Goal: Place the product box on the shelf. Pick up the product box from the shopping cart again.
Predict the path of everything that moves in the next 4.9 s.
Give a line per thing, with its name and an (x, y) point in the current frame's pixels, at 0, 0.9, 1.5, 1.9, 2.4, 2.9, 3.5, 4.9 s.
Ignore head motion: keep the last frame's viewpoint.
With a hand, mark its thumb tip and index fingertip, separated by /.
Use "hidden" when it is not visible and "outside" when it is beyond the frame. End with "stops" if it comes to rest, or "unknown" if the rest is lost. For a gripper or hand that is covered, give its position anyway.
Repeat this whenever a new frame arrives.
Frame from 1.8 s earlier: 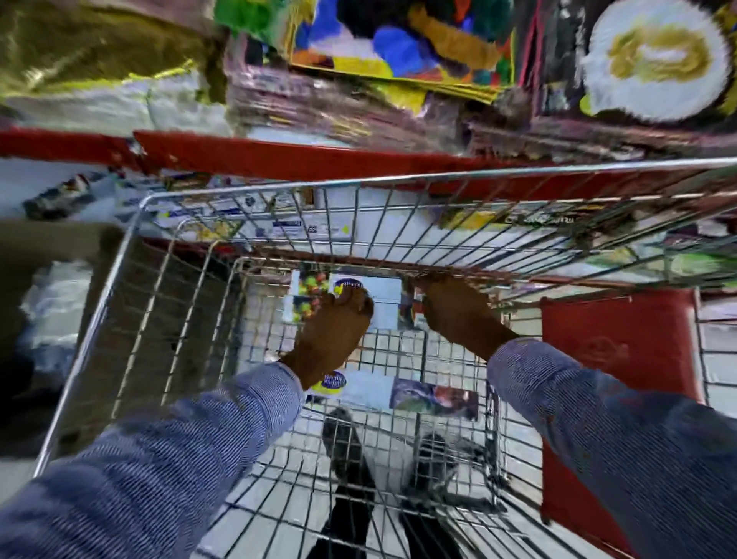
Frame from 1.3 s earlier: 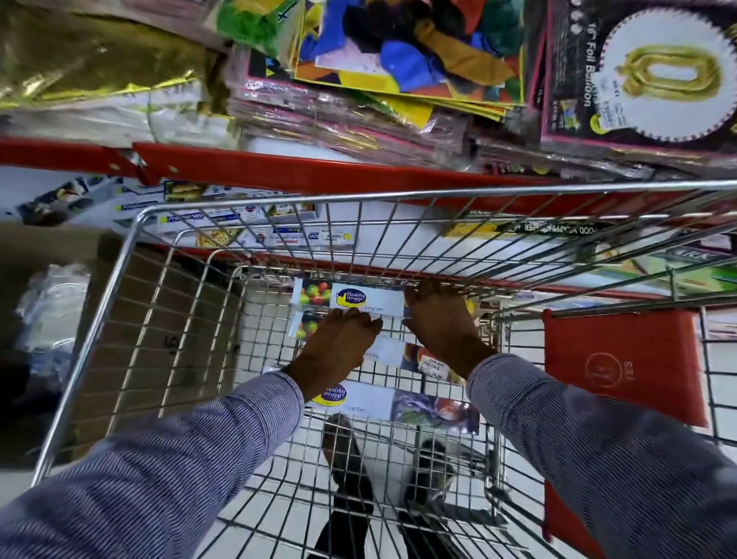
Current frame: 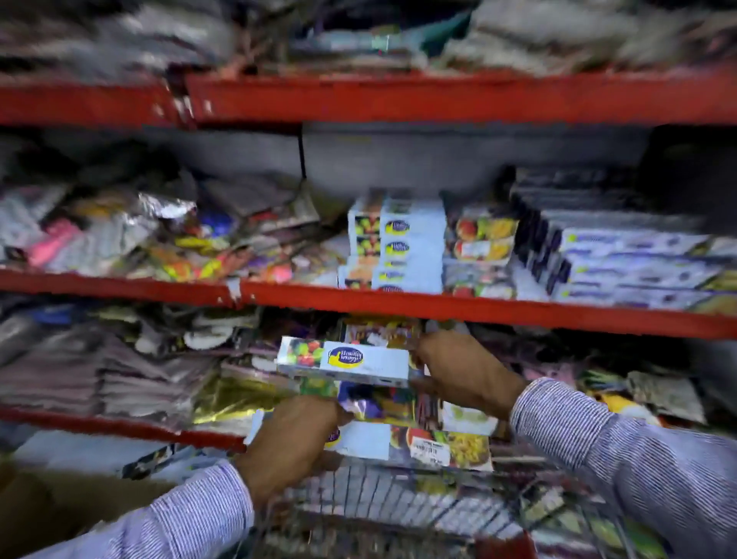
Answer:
cling film box with colorful fruit print: (387, 368) (435, 246) (430, 248) (427, 246) (432, 225) stops
cling film box with fruit print and price sticker: (368, 441) (413, 276) (415, 277) (416, 273) (423, 261) (425, 269) (427, 270) hidden
left hand: (346, 460)/(354, 413) (399, 281)/(402, 248) (406, 278)/(409, 248) (404, 275)/(410, 246) (403, 267)/(407, 238) (409, 261)/(411, 242) (395, 264)/(391, 239) outside
right hand: (411, 374)/(416, 358) (463, 249)/(454, 226) (447, 255)/(452, 240) (450, 254)/(460, 247) (460, 231)/(460, 230) (471, 266)/(471, 248) (475, 265)/(475, 250) outside

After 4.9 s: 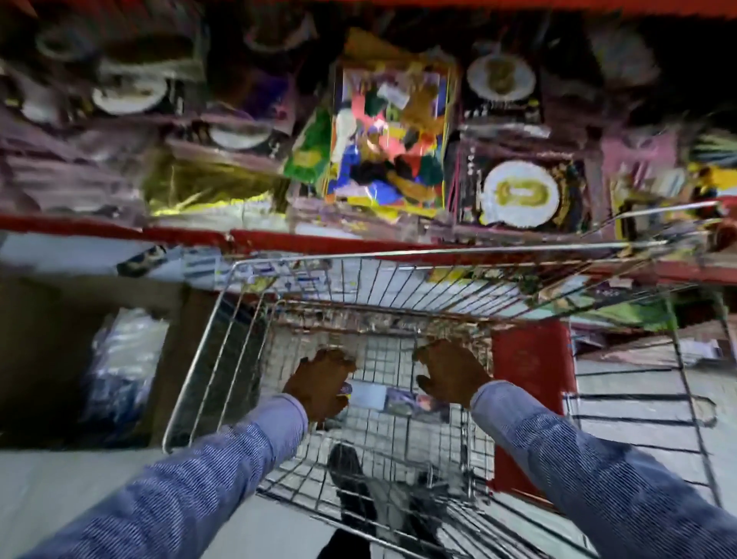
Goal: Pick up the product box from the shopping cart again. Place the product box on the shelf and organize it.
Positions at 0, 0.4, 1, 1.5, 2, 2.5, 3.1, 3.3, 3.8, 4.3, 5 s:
cling film box with purple vegetable print: (374, 396) (370, 395) (352, 393) (348, 427) (362, 407) (393, 267) outside outside outside outside outside
cling film box with orange food print: hidden hidden hidden (366, 397) (381, 341) (440, 126) outside outside outside outside outside
left hand: (346, 393)/(353, 360) (353, 407)/(361, 378) (334, 402)/(342, 379) (330, 430)/(337, 420) (345, 413)/(355, 386) (367, 303)/(395, 235) outside outside outside outside outside
right hand: (417, 375)/(414, 352) (408, 396)/(404, 381) (409, 376)/(400, 372) (381, 415)/(380, 394) (400, 361)/(402, 337) (474, 162)/(489, 122) outside outside outside outside outside

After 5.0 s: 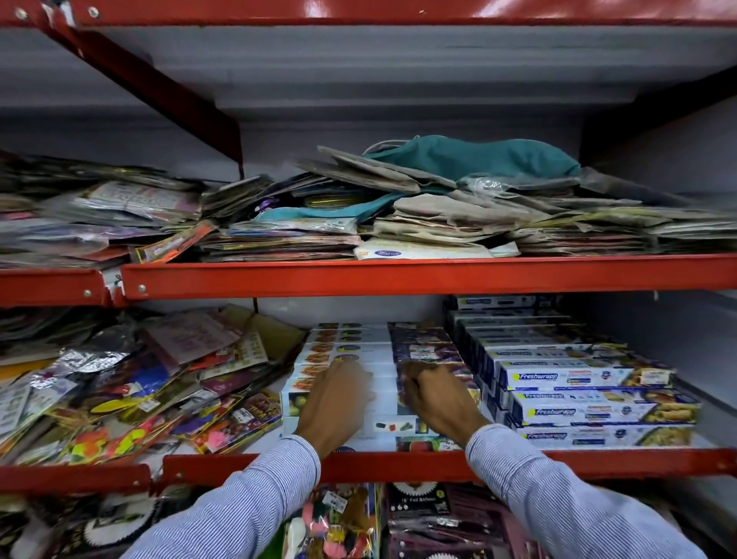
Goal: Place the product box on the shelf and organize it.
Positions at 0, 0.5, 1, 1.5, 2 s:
left hand: (373, 388)/(371, 370) (361, 393)/(360, 366) (360, 395)/(356, 362) (356, 443)/(339, 388) (359, 450)/(337, 394)
right hand: (408, 375)/(410, 389) (407, 386)/(404, 363) (412, 390)/(404, 361) (409, 423)/(418, 381) (404, 439)/(421, 395)

